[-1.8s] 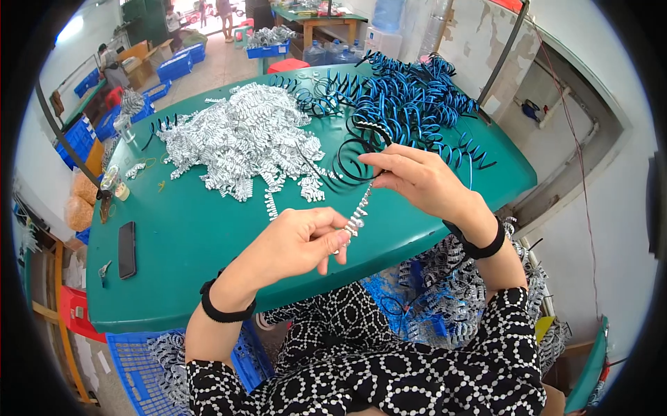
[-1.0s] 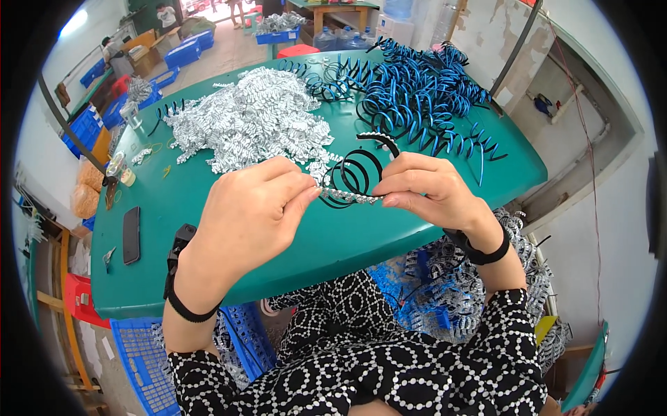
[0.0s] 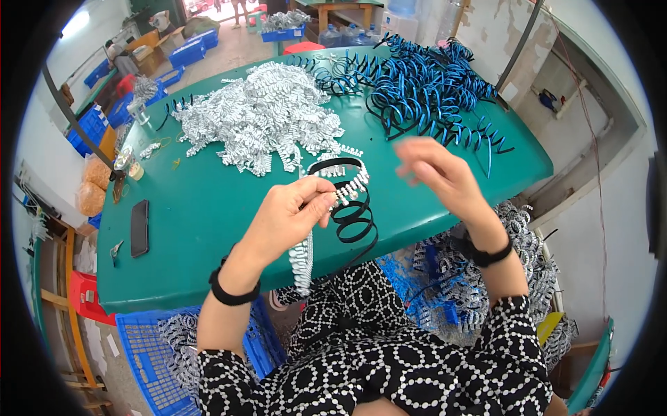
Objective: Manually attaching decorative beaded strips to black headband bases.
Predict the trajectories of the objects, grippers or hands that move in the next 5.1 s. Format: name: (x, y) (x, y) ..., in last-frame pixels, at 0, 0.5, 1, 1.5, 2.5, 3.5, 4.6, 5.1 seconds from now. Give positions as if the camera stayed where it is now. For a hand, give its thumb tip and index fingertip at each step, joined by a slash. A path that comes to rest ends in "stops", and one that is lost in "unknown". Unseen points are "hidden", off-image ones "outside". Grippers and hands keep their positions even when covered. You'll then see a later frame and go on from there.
black spiral headband base: (352, 208) (343, 225) (339, 249) (332, 257) (343, 251) (352, 255) (354, 260) (368, 258)
silver beaded strip: (336, 200) (311, 216) (321, 244) (322, 261) (340, 270) (350, 274) (353, 278) (330, 239)
left hand: (332, 198)/(335, 196) (301, 217)/(311, 211) (310, 248)/(320, 243) (312, 265)/(320, 261) (334, 273)/(340, 271) (344, 275)/(350, 272) (348, 278)/(354, 277) (355, 276)/(361, 277)
right hand: (418, 164)/(403, 159) (430, 326)/(423, 326) (428, 319)/(423, 318) (417, 329)/(413, 328) (407, 339)/(406, 338) (417, 338)/(417, 337) (422, 333)/(423, 332) (414, 289)/(415, 288)

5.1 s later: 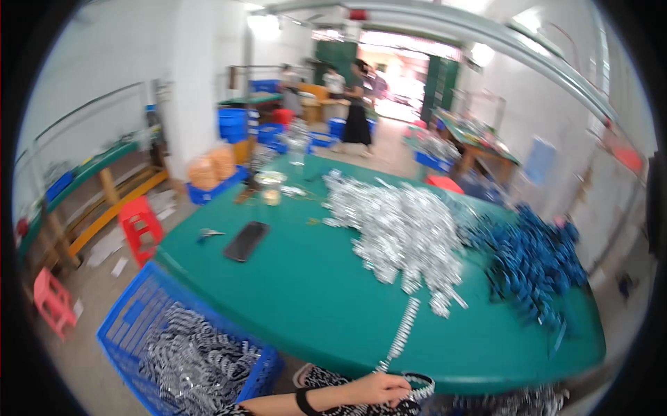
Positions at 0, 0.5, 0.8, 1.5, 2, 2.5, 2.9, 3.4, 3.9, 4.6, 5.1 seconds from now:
black spiral headband base: (418, 383) (408, 384) (409, 385) (405, 384) (409, 384) (410, 384) (404, 387) (397, 398) (396, 405) outside (391, 414)
silver beaded strip: (396, 356) (377, 355) (375, 358) (372, 363) (370, 365) (374, 366) (371, 363) (364, 367) (391, 405) (389, 415) (387, 413)
left hand: (399, 392)/(402, 395) (397, 393)/(398, 395) (397, 394)/(396, 397) (391, 396)/(395, 397) (396, 396)/(399, 398) (393, 395)/(398, 396) (390, 398)/(394, 400) (388, 409)/(388, 410) (385, 411)/(383, 412) (384, 412)/(382, 414) (379, 412)/(379, 414)
right hand: outside outside outside outside outside outside (442, 407)/(434, 404) (408, 411)/(405, 401) (407, 411)/(405, 402) (400, 415)/(400, 412) outside/(398, 412)

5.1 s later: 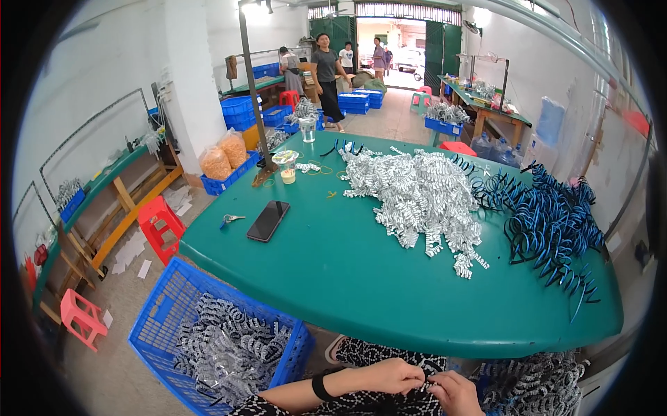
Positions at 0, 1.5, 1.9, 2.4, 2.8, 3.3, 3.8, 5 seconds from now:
black spiral headband base: (429, 385) (458, 268) (468, 263) (467, 286) (493, 313) (471, 270) (474, 292) (488, 307)
silver beaded strip: (426, 384) (407, 260) (406, 263) (438, 287) (443, 328) (433, 268) (443, 286) (444, 318)
left hand: (419, 382)/(418, 384) (433, 219)/(439, 224) (463, 231)/(463, 237) (462, 262)/(471, 260) (444, 315)/(462, 295) (418, 275)/(424, 270) (430, 292)/(434, 272) (426, 316)/(428, 336)
right hand: (435, 388)/(437, 382) (516, 202)/(503, 201) (492, 225)/(485, 222) (488, 261)/(488, 261) (511, 301)/(513, 295) (486, 251)/(488, 246) (492, 276)/(494, 273) (502, 292)/(505, 288)

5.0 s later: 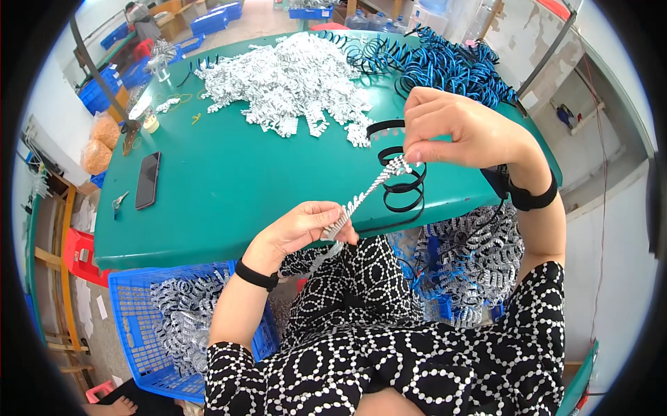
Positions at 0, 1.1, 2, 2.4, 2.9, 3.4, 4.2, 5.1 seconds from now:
black spiral headband base: (401, 179) (440, 206) (404, 216) (401, 208) (391, 229) (393, 239) (362, 216) (356, 210)
silver beaded strip: (354, 204) (390, 211) (389, 224) (389, 221) (387, 236) (391, 233) (355, 204) (343, 181)
left hand: (336, 207)/(348, 226) (353, 230)/(359, 218) (360, 231)/(365, 231) (357, 223)/(357, 219) (357, 231)/(363, 217) (369, 232)/(376, 225) (344, 205)/(347, 208) (346, 195)/(347, 202)
right hand: (413, 157)/(415, 152) (443, 186)/(447, 173) (429, 213)/(428, 203) (434, 223)/(426, 211) (436, 236)/(422, 231) (427, 229)/(414, 229) (412, 172)/(399, 168) (356, 196)/(350, 187)

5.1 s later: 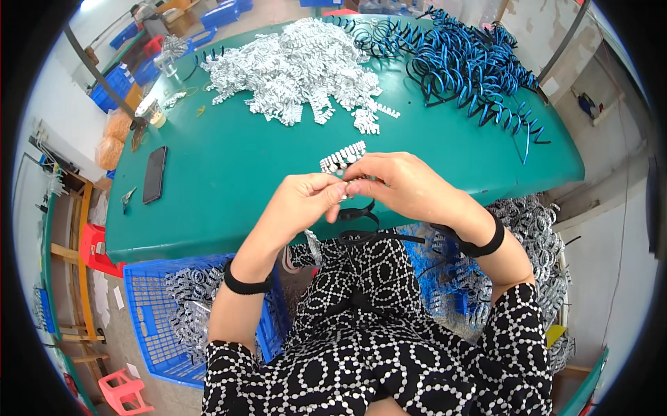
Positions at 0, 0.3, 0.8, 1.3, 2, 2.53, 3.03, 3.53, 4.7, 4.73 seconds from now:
black spiral headband base: (356, 204) (351, 193) (409, 219) (424, 190) (403, 212) (408, 227) (413, 223) (357, 199) (401, 221) (402, 222)
silver beaded strip: (342, 172) (339, 197) (380, 228) (396, 212) (383, 230) (400, 242) (406, 232) (361, 208) (392, 251) (393, 251)
left hand: (345, 187)/(348, 195) (335, 195)/(345, 186) (375, 217)/(383, 199) (364, 225)/(365, 233) (340, 230)/(340, 227) (360, 234)/(363, 225) (379, 227)/(402, 226) (352, 213)/(360, 217) (349, 246)/(353, 245) (350, 246)/(354, 245)
right hand: (355, 189)/(349, 179) (358, 183)/(352, 178) (415, 208)/(417, 204) (434, 202)/(443, 193) (424, 232)/(418, 221) (436, 246)/(428, 238) (438, 202)/(419, 216) (409, 191)/(399, 179) (428, 249)/(419, 239) (429, 251)/(420, 241)

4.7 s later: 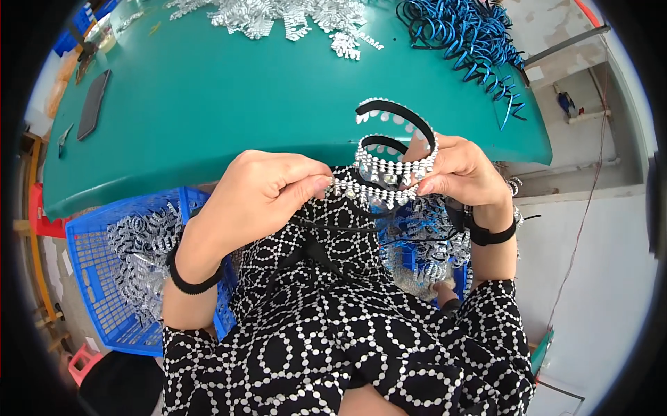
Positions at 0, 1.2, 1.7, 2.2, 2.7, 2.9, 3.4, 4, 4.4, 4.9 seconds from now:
black spiral headband base: (388, 156) (339, 122) (387, 101) (372, 84) (350, 92) (351, 88) (335, 66) (337, 53) (351, 59) (342, 54)
silver beaded strip: (373, 192) (329, 79) (341, 130) (350, 75) (324, 104) (327, 109) (315, 89) (300, 80) (314, 73) (323, 90)
left hand: (317, 181)/(322, 180) (326, 117)/(330, 119) (283, 133)/(290, 124) (277, 125)/(306, 101) (290, 93)/(324, 109) (291, 117)/(321, 145) (300, 114)/(333, 128) (263, 72)/(291, 99) (278, 90)/(289, 87) (301, 85)/(330, 112)
right hand: (417, 196)/(407, 183) (363, 113)/(351, 101) (412, 108)/(403, 108) (394, 74)/(387, 78) (362, 79)/(359, 75) (368, 73)/(363, 71) (355, 63)/(348, 55) (364, 63)/(357, 54) (369, 61)/(367, 58) (361, 66)/(358, 61)

